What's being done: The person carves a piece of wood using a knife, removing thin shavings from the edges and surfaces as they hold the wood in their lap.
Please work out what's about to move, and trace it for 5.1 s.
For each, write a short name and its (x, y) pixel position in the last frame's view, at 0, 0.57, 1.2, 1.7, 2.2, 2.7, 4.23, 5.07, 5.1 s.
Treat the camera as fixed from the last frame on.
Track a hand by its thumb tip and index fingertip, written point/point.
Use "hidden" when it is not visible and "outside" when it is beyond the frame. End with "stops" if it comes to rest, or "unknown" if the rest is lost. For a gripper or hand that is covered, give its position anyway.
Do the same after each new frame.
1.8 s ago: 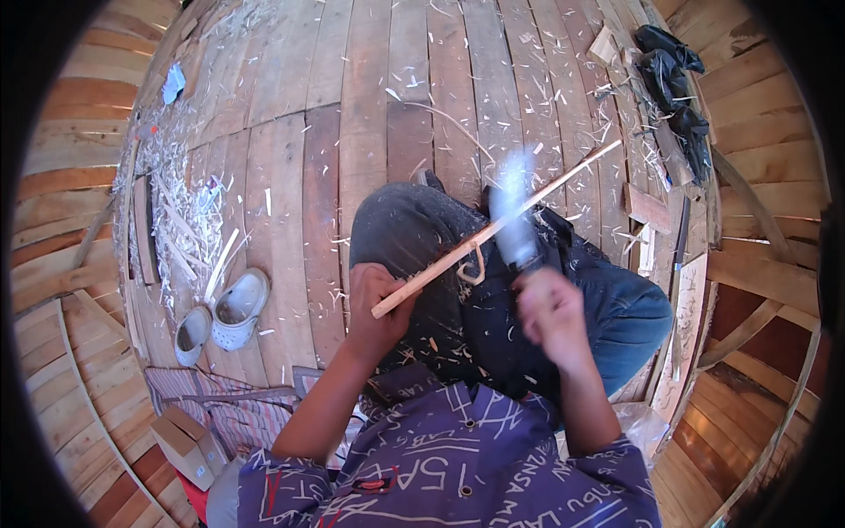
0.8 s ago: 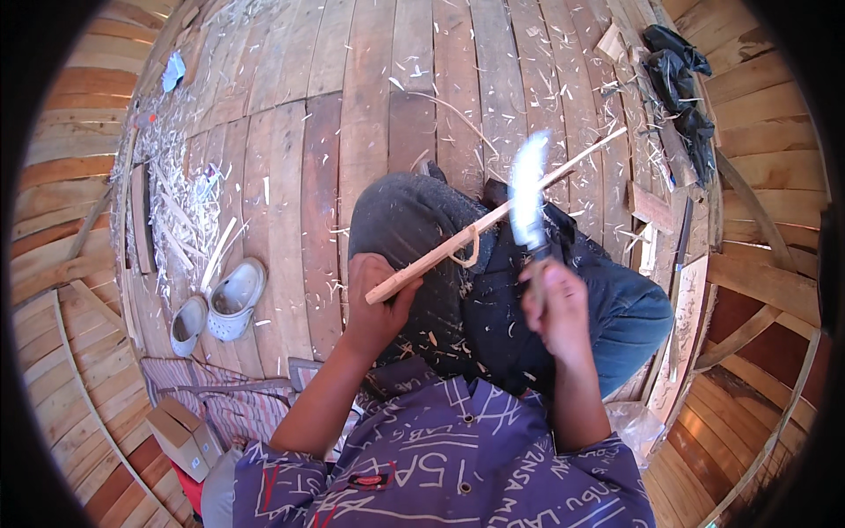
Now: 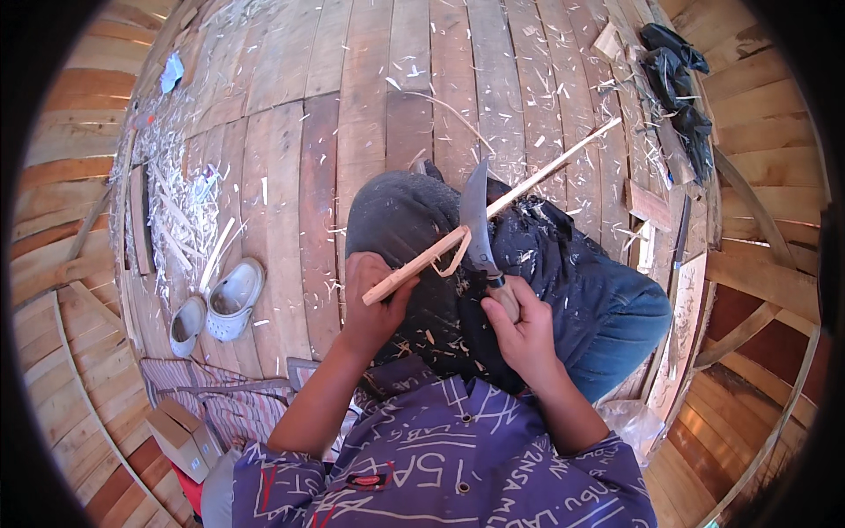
long tapered piece of wood: (486, 214) (487, 217) (482, 216) (485, 216) (483, 215) (486, 215) (497, 208) (467, 209) (458, 208)
curved knife with wooden handle: (487, 261) (480, 261) (555, 223) (484, 255) (612, 202) (481, 255) (534, 234) (530, 244) (520, 249)
left hand: (417, 280)/(396, 278) (416, 280)/(395, 277) (418, 278)/(396, 277) (417, 278)/(395, 278) (416, 278)/(396, 276) (418, 279)/(397, 278) (427, 283)/(412, 283) (373, 312)/(369, 308) (368, 311)/(364, 305)
right hand: (484, 303)/(489, 287) (509, 288)/(496, 296) (542, 264)/(540, 263) (493, 290)/(488, 306) (603, 233)/(581, 240) (511, 277)/(482, 309) (539, 286)/(544, 264) (549, 289)/(556, 274) (535, 294)/(541, 279)

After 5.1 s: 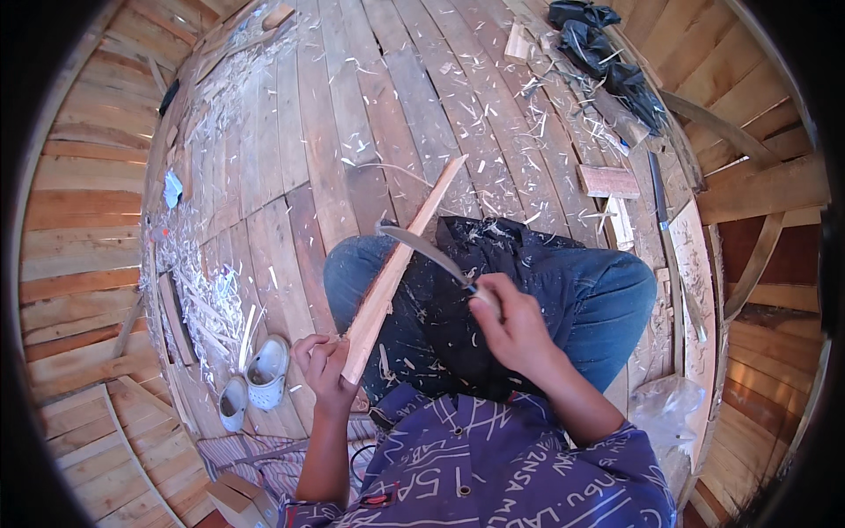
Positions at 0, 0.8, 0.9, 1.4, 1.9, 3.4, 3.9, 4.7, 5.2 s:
long tapered piece of wood: (404, 252) (427, 244) (429, 246) (432, 251) (434, 246) (453, 256) (442, 257) (446, 255) (449, 264)
curved knife with wooden handle: (452, 269) (424, 294) (443, 274) (459, 266) (467, 255) (541, 235) (474, 292) (488, 284) (474, 296)
left hand: (354, 351)/(347, 347) (368, 343)/(363, 343) (369, 345)/(364, 343) (371, 343)/(365, 341) stops
right hand: (476, 302)/(483, 289) (453, 315)/(468, 289) (469, 292)/(489, 265) (495, 282)/(493, 279) (489, 283)/(492, 258) (543, 281)/(542, 261) (499, 315)/(493, 307) (514, 314)/(520, 288) (492, 323)/(487, 317)

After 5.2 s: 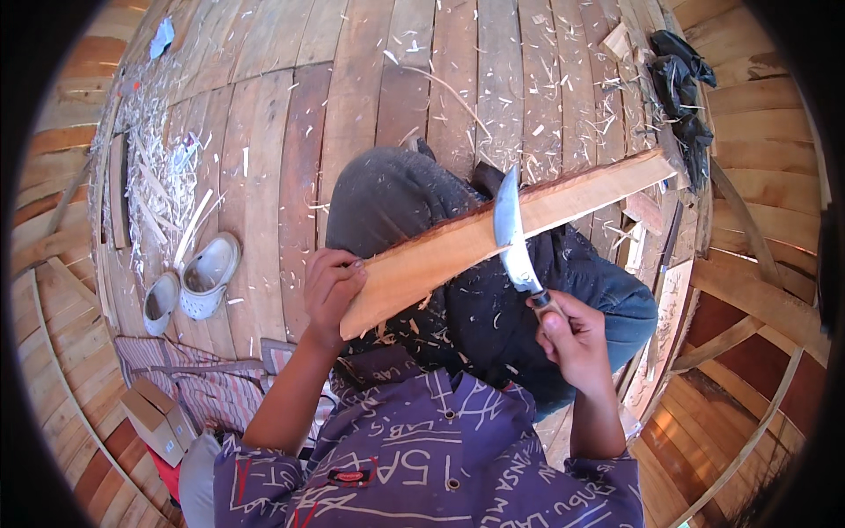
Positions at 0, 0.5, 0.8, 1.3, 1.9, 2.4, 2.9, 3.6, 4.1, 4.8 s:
long tapered piece of wood: (499, 224) (496, 205) (490, 210) (504, 205) (500, 207) (498, 205) (502, 206) (499, 205) (495, 204) (492, 205)
curved knife with wooden handle: (524, 275) (534, 259) (515, 259) (523, 261) (611, 211) (516, 259) (500, 253) (663, 235) (489, 257) (488, 253)
right hand: (539, 315)/(527, 302) (543, 291)/(559, 264) (535, 299)/(525, 298) (546, 300)/(550, 276) (621, 276)/(602, 260) (523, 299)/(544, 273) (520, 293)/(505, 292) (642, 280)/(640, 260) (496, 299)/(508, 270) (498, 297)/(492, 281)

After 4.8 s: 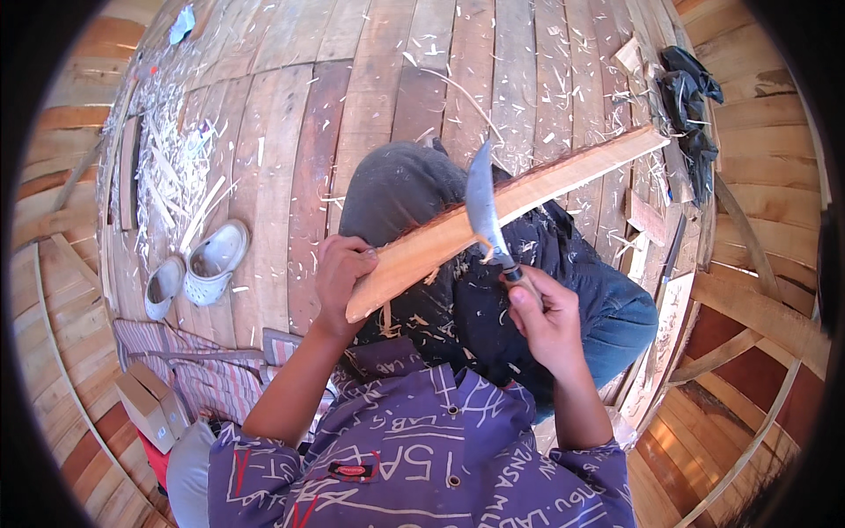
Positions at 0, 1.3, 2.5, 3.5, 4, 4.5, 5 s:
curved knife with wooden handle: (498, 248) (560, 248) (596, 213) (659, 229) (493, 253) (502, 245) (514, 248)
right hand: (506, 291)/(500, 276) (563, 269)/(581, 250) (574, 264)/(555, 251) (611, 258)/(594, 246) (499, 291)/(512, 268) (532, 278)/(528, 268) (551, 276)/(551, 262)

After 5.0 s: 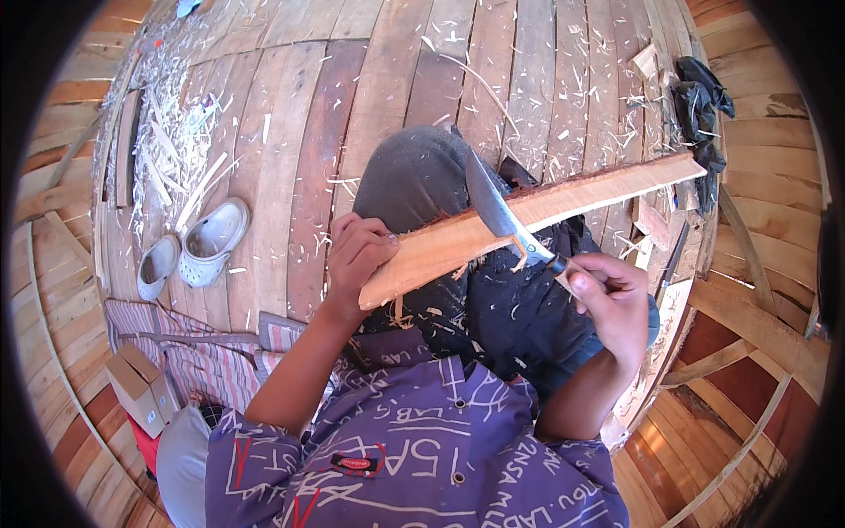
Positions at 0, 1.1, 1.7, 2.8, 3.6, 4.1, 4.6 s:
long tapered piece of wood: (522, 214) (514, 201) (518, 197) (527, 208) (523, 198) (527, 193) (494, 170)
curved knife with wooden handle: (531, 246) (501, 253) (511, 249) (518, 260) (609, 234) (566, 233) (628, 168)
left hand: (405, 263)/(395, 248) (399, 256)/(385, 246) (402, 256)/(387, 245) (405, 260)/(392, 247) (405, 254)/(393, 245) (401, 254)/(391, 238) (391, 245)/(372, 239)
right hand: (567, 276)/(567, 262) (516, 299)/(517, 277) (523, 288)/(534, 265) (526, 297)/(535, 322) (594, 271)/(594, 256) (566, 273)/(571, 254) (605, 205)/(612, 215)

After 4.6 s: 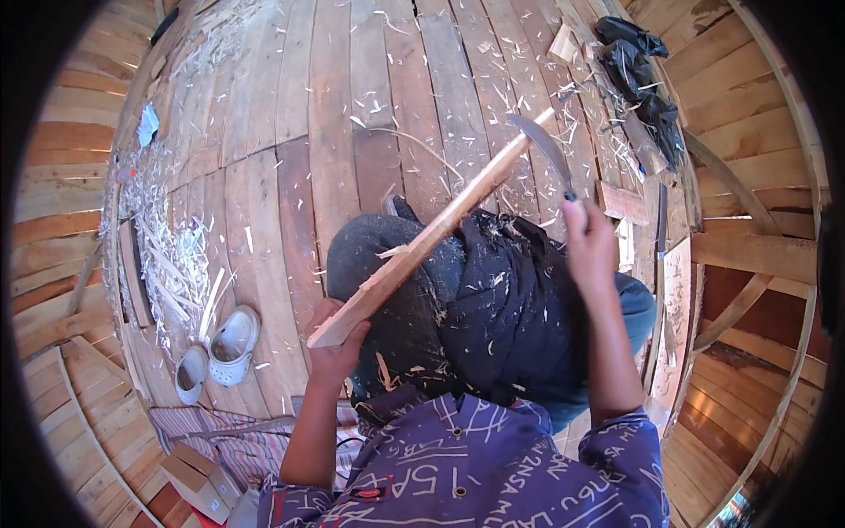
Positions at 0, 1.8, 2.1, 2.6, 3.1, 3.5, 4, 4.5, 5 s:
long tapered piece of wood: (440, 227) (560, 238) (485, 142) (568, 178) (475, 263) (490, 292) (438, 240) (425, 234) (435, 229)
curved knife with wooden handle: (562, 174) (598, 282) (642, 263) (578, 290) (601, 257) (593, 225) (460, 281) (423, 289) (459, 233)
left hand: (370, 321)/(355, 319) (463, 294)/(467, 277) (405, 264)/(397, 243) (517, 338)/(510, 293) (370, 278)/(359, 236) (320, 289)/(323, 281) (351, 337)/(342, 336) (367, 350)/(354, 353) (360, 337)/(353, 332)
right hand: (551, 220)/(563, 225) (602, 322)/(608, 312) (604, 290)/(604, 301) (526, 303)/(552, 302) (569, 345)/(586, 315) (575, 272)/(585, 261) (483, 314)/(492, 294) (452, 322)/(459, 293) (481, 269)/(482, 259)

